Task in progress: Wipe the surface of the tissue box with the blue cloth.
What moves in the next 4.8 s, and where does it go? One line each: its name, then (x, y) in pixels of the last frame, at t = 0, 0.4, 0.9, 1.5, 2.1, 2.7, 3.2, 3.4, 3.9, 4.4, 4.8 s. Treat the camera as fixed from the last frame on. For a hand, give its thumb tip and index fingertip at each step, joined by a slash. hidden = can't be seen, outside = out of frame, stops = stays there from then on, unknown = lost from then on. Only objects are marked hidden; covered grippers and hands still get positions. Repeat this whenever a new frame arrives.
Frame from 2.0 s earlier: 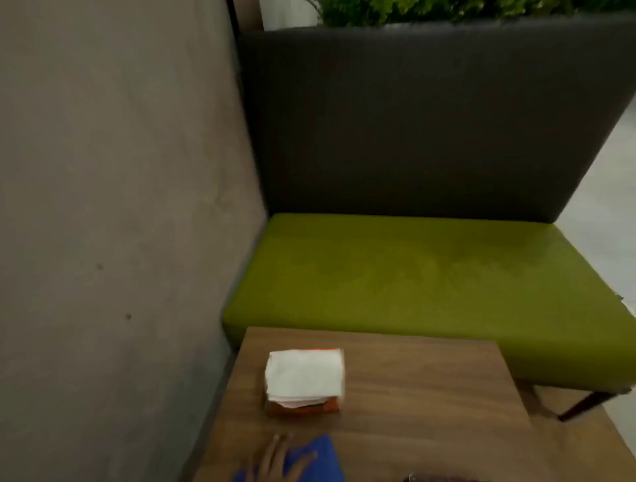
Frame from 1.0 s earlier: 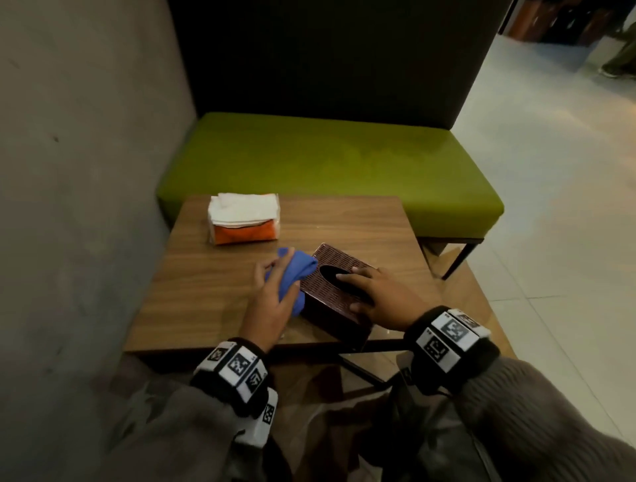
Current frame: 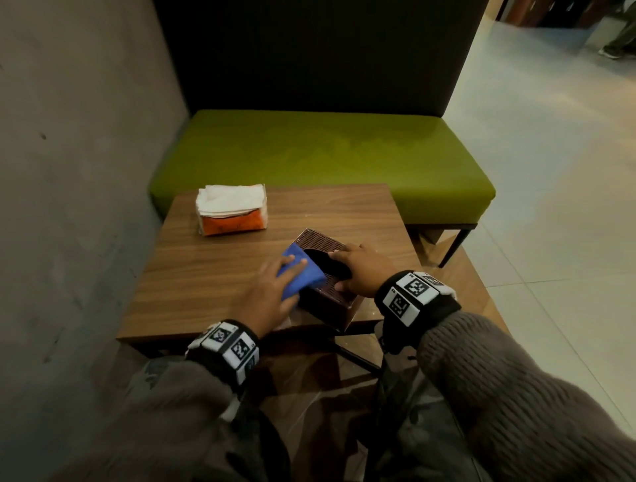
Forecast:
blue cloth: (301, 270) (297, 270) (306, 285) (285, 290) (300, 291) (284, 268) (274, 277) (267, 281) (309, 299) (329, 318) (278, 258)
brown woven tissue box: (328, 276) (327, 275) (322, 267) (318, 271) (315, 265) (320, 269) (319, 278) (311, 280) (306, 275) (304, 276) (311, 281)
left hand: (296, 296)/(306, 257) (292, 297)/(300, 256) (301, 312)/(312, 270) (286, 309)/(290, 274) (299, 314)/(303, 274) (280, 282)/(284, 250) (271, 290)/(272, 260) (267, 301)/(263, 266) (309, 330)/(312, 286) (322, 349)/(335, 306) (266, 276)/(281, 247)
right hand: (336, 285)/(328, 250) (335, 284)/(327, 251) (329, 282)/(331, 255) (321, 290)/(325, 244) (319, 280)/(329, 254) (321, 276)/(328, 260) (332, 289)/(323, 272) (327, 292)/(316, 275) (338, 293)/(330, 274) (338, 291)/(334, 287) (327, 295)/(313, 272)

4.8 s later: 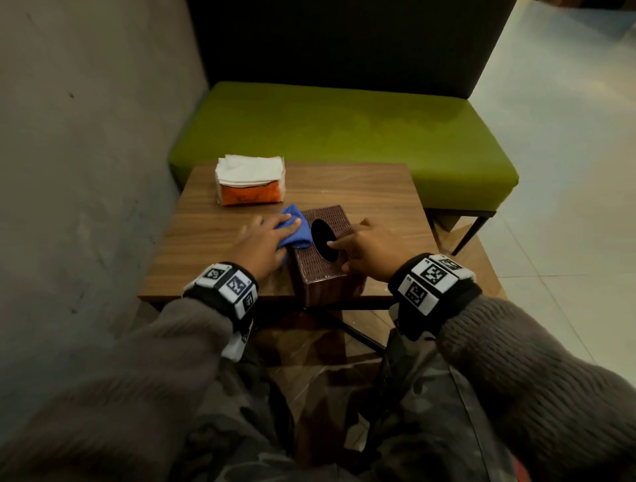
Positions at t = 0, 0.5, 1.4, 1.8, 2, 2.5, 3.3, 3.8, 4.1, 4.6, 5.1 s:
blue cloth: (295, 228) (277, 258) (293, 249) (286, 245) (333, 261) (312, 254) (317, 260) (280, 236) (297, 264) (299, 249) (310, 274)
brown woven tissue box: (326, 254) (320, 246) (327, 246) (329, 248) (325, 238) (315, 242) (312, 247) (317, 250) (322, 247) (324, 253) (317, 249)
left hand: (283, 245)/(299, 218) (277, 274)/(271, 241) (287, 259)/(296, 235) (283, 230)/(285, 221) (333, 263)/(342, 238) (303, 264)/(313, 241) (304, 270)/(318, 252) (275, 246)/(283, 229) (294, 273)/(299, 256) (290, 268)/(303, 240) (295, 292)/(317, 263)
right hand: (343, 266)/(329, 243) (326, 253)/(322, 230) (336, 254)/(331, 227) (321, 286)/(373, 238) (307, 271)/(373, 239) (313, 291)/(365, 232) (325, 291)/(356, 234) (323, 291)/(354, 235) (352, 251)/(361, 237) (341, 233)/(364, 232) (337, 233)/(360, 230)

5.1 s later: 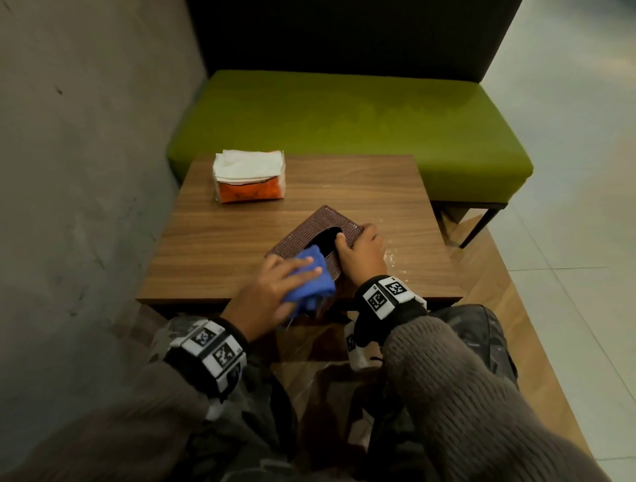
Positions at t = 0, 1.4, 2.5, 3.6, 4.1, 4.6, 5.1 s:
blue cloth: (310, 278) (326, 280) (280, 226) (329, 234) (322, 253) (329, 253) (303, 256)
left hand: (294, 297)/(318, 267) (316, 300)/(332, 271) (283, 229)/(288, 214) (337, 239)/(340, 211) (324, 259)/(322, 242) (322, 253)/(326, 243) (295, 259)/(304, 249)
right hand: (339, 233)/(363, 229) (315, 293)/(366, 243) (321, 296)/(357, 232) (319, 300)/(360, 234) (319, 296)/(360, 231) (323, 295)/(361, 228) (341, 295)/(349, 221)

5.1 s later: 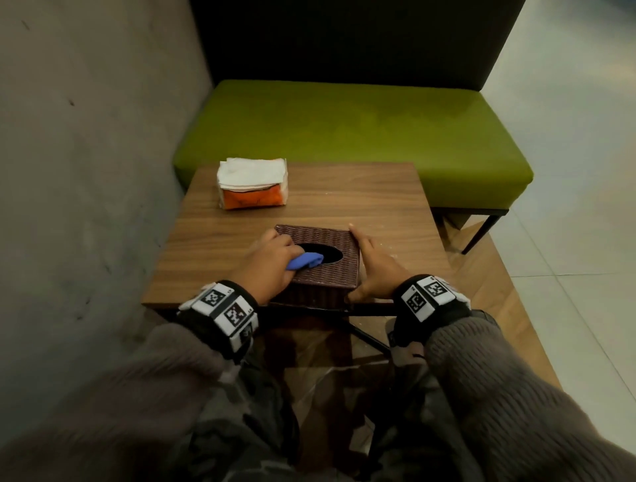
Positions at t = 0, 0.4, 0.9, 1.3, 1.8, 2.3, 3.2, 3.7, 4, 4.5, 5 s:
blue cloth: (304, 261) (322, 261) (324, 279) (330, 275) (304, 260) (308, 263) (261, 286) (272, 287) (280, 254) (269, 264) (304, 232)
brown woven tissue box: (318, 266) (319, 256) (318, 276) (313, 265) (319, 268) (320, 271) (320, 257) (328, 228) (323, 222) (319, 254) (328, 273)
left hand: (296, 265)/(305, 255) (316, 266)/(318, 257) (313, 283)/(326, 283) (329, 278)/(341, 272) (293, 263)/(313, 255) (291, 272)/(313, 259) (256, 265)/(262, 276) (305, 256)/(277, 206) (306, 270)/(285, 187) (299, 276)/(287, 189) (314, 232)/(314, 211)
right hand: (342, 300)/(349, 227) (294, 307)/(345, 237) (336, 303)/(328, 240) (326, 309)/(337, 242) (325, 308)/(348, 235) (324, 309)/(350, 239) (312, 294)/(358, 226) (310, 287)/(374, 229) (315, 287)/(399, 212) (324, 302)/(352, 227) (314, 315)/(353, 242)

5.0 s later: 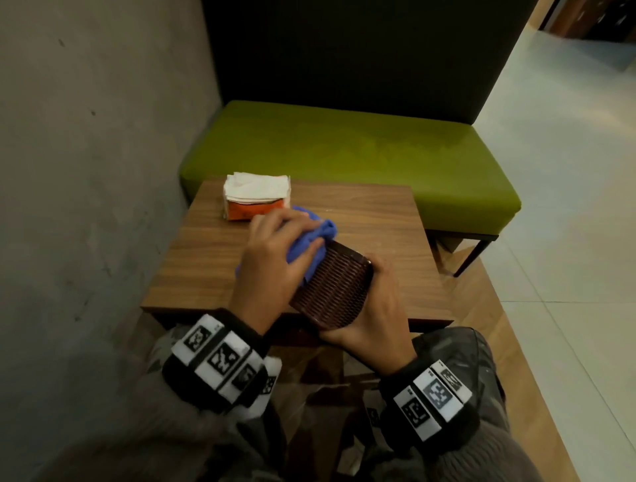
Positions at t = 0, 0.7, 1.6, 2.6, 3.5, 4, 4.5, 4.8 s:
blue cloth: (310, 241) (281, 226) (325, 243) (337, 266) (342, 307) (276, 284) (245, 320) (263, 314)
brown woven tissue box: (329, 281) (320, 274) (324, 284) (312, 292) (331, 281) (342, 295) (345, 287) (328, 269)
left hand: (319, 241)/(319, 223) (291, 212)/(287, 207) (342, 237)/(335, 224) (342, 278)/(345, 250) (319, 322)/(347, 296) (284, 275)/(288, 248) (287, 313)/(295, 213) (296, 305)/(311, 221)
right hand: (315, 321)/(354, 253) (316, 319)/(358, 252) (313, 319)/(358, 256) (316, 339)/(357, 271) (342, 335)/(381, 266) (347, 344)/(385, 270) (363, 340)/(400, 262) (345, 329)/(401, 236)

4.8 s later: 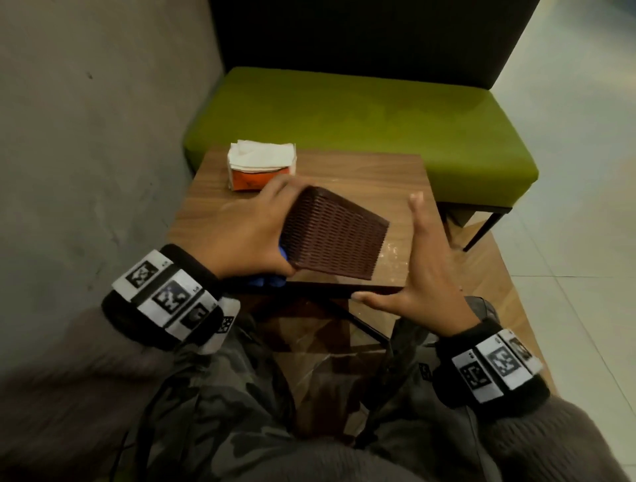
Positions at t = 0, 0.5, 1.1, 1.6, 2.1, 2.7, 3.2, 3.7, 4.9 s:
blue cloth: (268, 277) (284, 246) (308, 215) (348, 237) (307, 231) (324, 260) (293, 256) (370, 223) (260, 281)
brown woven tissue box: (334, 233) (335, 250) (333, 255) (319, 250) (342, 255) (352, 244) (348, 245) (322, 212) (346, 248)
left hand: (301, 268)/(316, 182) (311, 207)/(299, 184) (316, 210)/(318, 190) (348, 238)/(360, 210) (313, 228)/(319, 203) (319, 260)/(343, 236) (291, 228)/(297, 207) (362, 224)/(385, 197) (302, 297)/(325, 196)
right hand: (351, 293)/(411, 198) (324, 292)/(366, 226) (315, 291)/(357, 225) (316, 289)/(359, 227) (329, 291)/(374, 227) (346, 290)/(388, 224) (338, 291)/(384, 223) (334, 249)/(363, 203) (354, 296)/(385, 219)

